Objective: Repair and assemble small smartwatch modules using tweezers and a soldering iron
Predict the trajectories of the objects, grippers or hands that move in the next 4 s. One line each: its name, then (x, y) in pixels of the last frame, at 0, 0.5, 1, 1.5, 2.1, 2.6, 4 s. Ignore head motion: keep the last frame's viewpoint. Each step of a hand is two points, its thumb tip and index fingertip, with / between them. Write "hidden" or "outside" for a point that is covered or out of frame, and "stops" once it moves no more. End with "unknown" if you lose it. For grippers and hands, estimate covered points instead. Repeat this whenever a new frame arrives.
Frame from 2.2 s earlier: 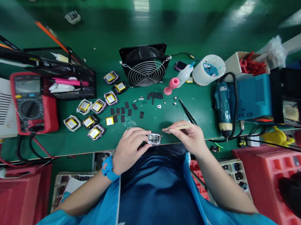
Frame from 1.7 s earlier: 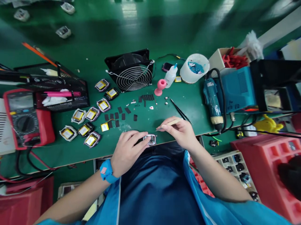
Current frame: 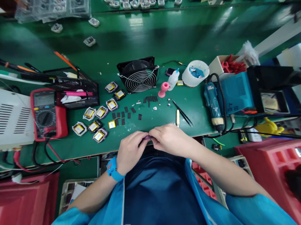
cream-handled tweezers: (178, 118) (178, 118) (178, 118) (178, 118) (178, 117) (178, 117) (153, 126)
tiny white watch component: hidden hidden hidden (151, 131) (154, 118) (148, 118) (148, 118)
left hand: (148, 138)/(150, 137) (146, 134)/(147, 130) (148, 141)/(149, 136) (147, 142)/(148, 137) (150, 141)/(151, 135) (147, 145)/(147, 141) (150, 141)/(143, 146)
right hand: (153, 137)/(151, 138) (148, 130)/(148, 129) (148, 134)/(150, 132) (150, 129)/(152, 133) (155, 115)/(154, 119) (176, 121)/(179, 119) (148, 130)/(150, 135)

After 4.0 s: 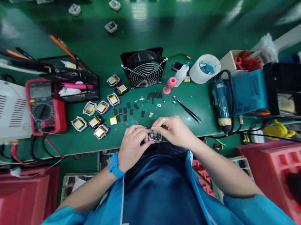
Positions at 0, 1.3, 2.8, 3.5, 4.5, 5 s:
purple smartwatch case: (155, 136) (157, 136) (152, 134) (150, 138) (158, 154) (157, 146)
cream-handled tweezers: (159, 124) (179, 122) stops
small watch circuit board: (155, 136) (156, 133) (122, 130) (121, 128) stops
left hand: (153, 140)/(146, 144) (155, 139)/(154, 136) (130, 132)/(129, 126) (150, 142)/(152, 141) (152, 153)/(156, 147) (157, 153)/(153, 145)
right hand: (152, 127)/(154, 133) (161, 138)/(160, 134) (154, 140)/(151, 133) (177, 120)/(180, 123) (162, 151)/(162, 147) (162, 146)/(160, 139)

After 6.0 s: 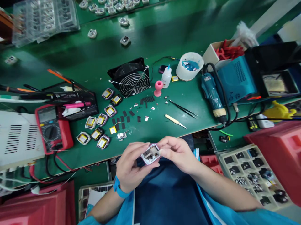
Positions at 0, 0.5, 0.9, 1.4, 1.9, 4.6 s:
purple smartwatch case: (151, 154) (151, 151) (152, 146) (156, 142) (155, 137) hidden
left hand: (158, 161)/(151, 147) (155, 156)/(149, 143) (154, 154)/(150, 148) (157, 150)/(156, 145) (151, 144)/(153, 137) (109, 142)/(109, 139)
right hand: (160, 153)/(157, 151) (160, 152)/(157, 150) (160, 150)/(159, 139) (157, 148)/(157, 149) (157, 140)/(155, 143) unknown

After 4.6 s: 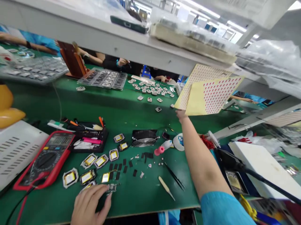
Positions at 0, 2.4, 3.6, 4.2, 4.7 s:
small watch circuit board: (111, 188) (146, 201) (148, 196) stops
blue-handled soldering iron: (245, 169) hidden (211, 178) (197, 217) (187, 221)
left hand: (108, 193)/(109, 188) (147, 200)/(152, 200) (152, 197)/(150, 195) (148, 196)/(149, 198) (147, 196)/(149, 199)

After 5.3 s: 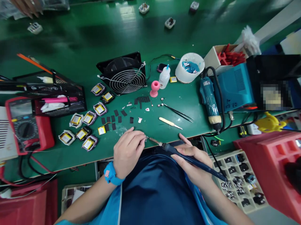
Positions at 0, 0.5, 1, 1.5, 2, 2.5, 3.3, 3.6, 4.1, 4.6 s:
small watch circuit board: (145, 138) (145, 138) (145, 138) (140, 138) (142, 134) (133, 137) (133, 137) (134, 137) (142, 140) (142, 140)
blue-handled soldering iron: (182, 156) (182, 156) (189, 152) (191, 145) (189, 146) (193, 146) (191, 148) (187, 146) (160, 148) (162, 142)
left hand: (143, 138)/(146, 139) (143, 138)/(145, 141) (142, 139)/(145, 140) (137, 136)/(141, 135) (142, 133)/(144, 134) (136, 122)/(139, 122) (134, 115)/(133, 117) (127, 138)/(135, 135) (133, 142)/(144, 140) (137, 147)/(149, 142)
right hand: (173, 154)/(177, 155) (174, 156)/(177, 155) (179, 153)/(186, 154) (185, 147)/(186, 142) (184, 148)/(182, 142) (187, 148)/(185, 141) (188, 150)/(185, 142) (182, 149)/(182, 138) (153, 160)/(150, 162) (151, 153)/(151, 154)

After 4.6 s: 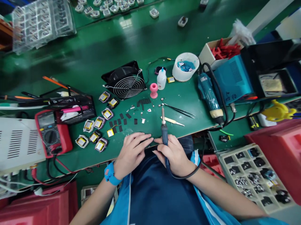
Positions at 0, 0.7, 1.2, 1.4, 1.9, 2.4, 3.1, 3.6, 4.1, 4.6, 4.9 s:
blue-handled soldering iron: (165, 139) (157, 141) (181, 147) (188, 156) (176, 162) (175, 161) (182, 143) (179, 142) (170, 141) (150, 135) (154, 136)
left hand: (142, 146)/(153, 140) (142, 136)/(143, 137) (145, 139)/(147, 139) (144, 139)/(147, 138) (145, 139)/(146, 139) (144, 139)/(146, 139) (133, 117)/(134, 118) (140, 128)/(135, 132) (125, 140)/(125, 142) (65, 156)/(68, 155) (78, 158)/(80, 157)
right hand: (155, 150)/(155, 151) (152, 154)/(152, 157) (180, 161)/(174, 142) (177, 157)/(181, 149) (168, 159)/(169, 158) (166, 157)/(166, 156) (175, 152)/(168, 150) (171, 151)/(171, 156) (164, 151)/(163, 155) (152, 142)/(145, 146) (146, 148)/(144, 148)

